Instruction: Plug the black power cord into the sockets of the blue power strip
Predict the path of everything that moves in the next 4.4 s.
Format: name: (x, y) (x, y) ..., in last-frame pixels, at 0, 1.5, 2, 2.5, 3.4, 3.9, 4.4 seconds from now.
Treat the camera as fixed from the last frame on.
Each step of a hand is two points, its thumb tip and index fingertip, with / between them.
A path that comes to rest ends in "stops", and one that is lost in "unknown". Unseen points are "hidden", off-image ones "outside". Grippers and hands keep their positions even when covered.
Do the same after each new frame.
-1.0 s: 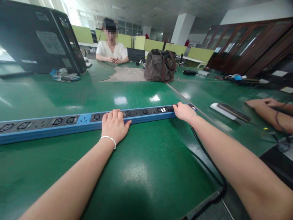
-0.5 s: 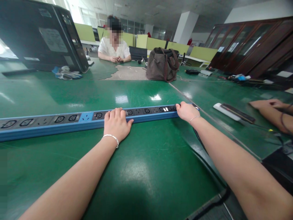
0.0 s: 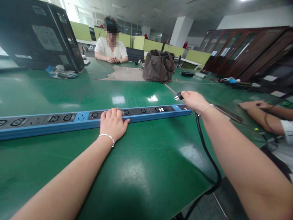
black power cord with plug: (180, 96) hidden hidden (151, 110) (150, 109) (150, 100) (122, 107)
left hand: (128, 120)/(121, 113) (128, 119)/(121, 113) (128, 119)/(121, 113) (127, 119)/(121, 113) (127, 119)/(118, 109) (125, 119)/(118, 108) (119, 107)/(124, 118)

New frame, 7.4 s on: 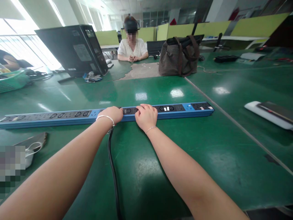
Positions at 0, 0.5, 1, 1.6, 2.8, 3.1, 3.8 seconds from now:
black power cord with plug: (120, 110) (119, 110) (119, 110) (119, 110) (118, 110) (118, 110) (89, 105)

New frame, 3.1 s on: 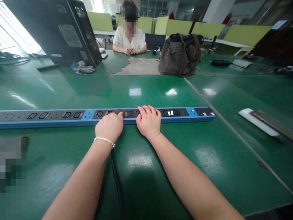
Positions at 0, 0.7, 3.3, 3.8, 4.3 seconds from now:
black power cord with plug: (118, 112) (84, 106) (87, 112) (87, 112) (43, 77)
left hand: (121, 113)/(115, 121) (83, 103)/(79, 120) (92, 111)/(85, 119) (90, 112)/(85, 121) (34, 78)/(30, 82)

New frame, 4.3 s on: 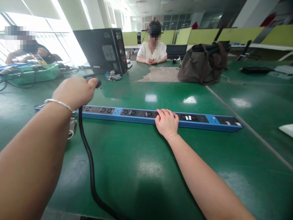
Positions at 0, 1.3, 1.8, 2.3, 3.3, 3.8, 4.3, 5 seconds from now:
black power cord with plug: (97, 82) (94, 108) stops
left hand: (94, 83)/(89, 85) (95, 107)/(89, 114) (95, 109)/(90, 113) (98, 106)/(91, 109) (96, 107)/(96, 107) stops

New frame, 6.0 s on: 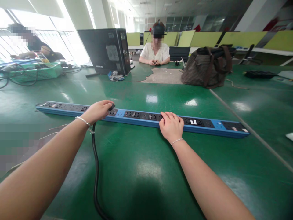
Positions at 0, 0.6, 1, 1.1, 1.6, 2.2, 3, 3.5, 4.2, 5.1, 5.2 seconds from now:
black power cord with plug: (111, 106) (118, 110) (121, 111) (120, 111) (121, 111) (121, 111) (118, 112) (119, 112) (130, 109) (141, 114) (141, 114)
left hand: (113, 105)/(114, 106) (119, 109)/(119, 111) (122, 110)/(121, 112) (123, 110)/(121, 112) (122, 110)/(121, 112) (122, 109)/(120, 113) (122, 110)/(117, 109) (121, 110)/(116, 110) (128, 109)/(126, 111) (141, 113)/(139, 119) (141, 113)/(139, 120)

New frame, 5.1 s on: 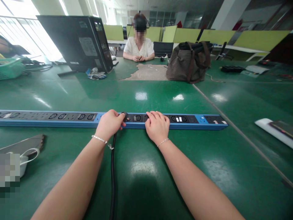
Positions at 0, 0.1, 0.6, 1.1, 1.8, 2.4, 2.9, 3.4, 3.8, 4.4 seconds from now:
black power cord with plug: (124, 116) (124, 116) (127, 114) (129, 115) (129, 116) (130, 116) (130, 116) (126, 117) stops
left hand: (124, 115)/(123, 122) (124, 115)/(122, 123) (127, 113)/(123, 116) (129, 114)/(124, 114) (127, 121)/(125, 112) (128, 123)/(127, 113) (127, 120)/(127, 114) (120, 123)/(121, 112) stops
right hand: (149, 119)/(146, 113) (149, 119)/(146, 113) (149, 119)/(146, 113) (148, 119)/(146, 113) (149, 119)/(147, 113) (149, 119)/(146, 113) (149, 119)/(147, 113) (124, 120)/(129, 113) stops

